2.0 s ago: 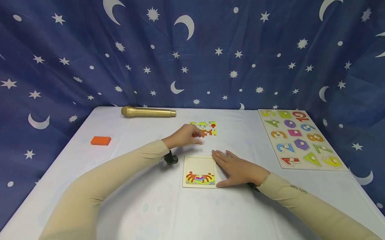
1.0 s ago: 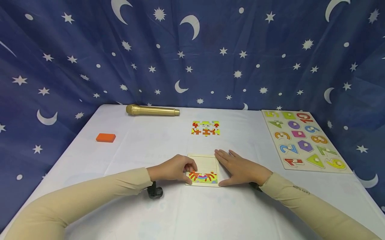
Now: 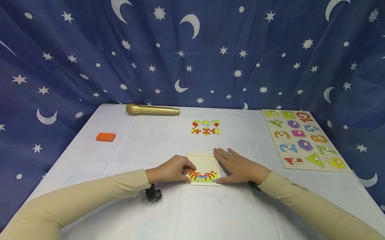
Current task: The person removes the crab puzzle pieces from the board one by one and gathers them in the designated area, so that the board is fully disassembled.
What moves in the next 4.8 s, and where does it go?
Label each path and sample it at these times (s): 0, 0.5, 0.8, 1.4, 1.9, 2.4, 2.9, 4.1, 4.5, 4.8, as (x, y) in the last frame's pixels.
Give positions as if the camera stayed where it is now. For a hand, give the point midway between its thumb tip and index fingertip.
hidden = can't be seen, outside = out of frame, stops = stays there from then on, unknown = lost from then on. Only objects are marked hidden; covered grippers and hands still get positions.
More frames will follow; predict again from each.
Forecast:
crab puzzle corner piece with red legs: (193, 176) (193, 176) (193, 175) (193, 176) (193, 176) (193, 175) (194, 175) (194, 140) stops
left hand: (193, 176) (193, 176) (193, 176) (193, 176) (192, 177) (193, 176) (193, 174) (193, 141) stops

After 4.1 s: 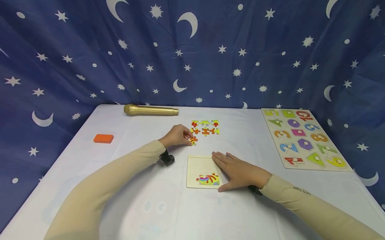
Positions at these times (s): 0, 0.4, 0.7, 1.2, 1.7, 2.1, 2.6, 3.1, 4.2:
crab puzzle edge piece with rainbow stripes: (203, 180) (203, 180) (203, 180) (204, 180) (204, 179) (204, 179) (203, 164) (204, 140) (205, 139)
left hand: (192, 142) (191, 141) (194, 142) (203, 177) (201, 180) (201, 180) (200, 165) (202, 141) (204, 166)

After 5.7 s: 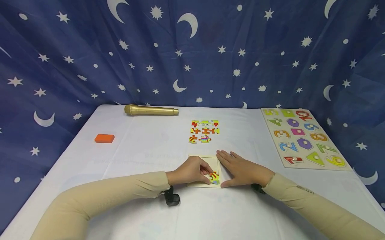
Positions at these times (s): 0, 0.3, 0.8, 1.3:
crab puzzle corner piece with blue patch: (214, 178) (213, 178) (208, 156) hidden
left hand: (211, 179) (209, 180) (206, 158) unknown

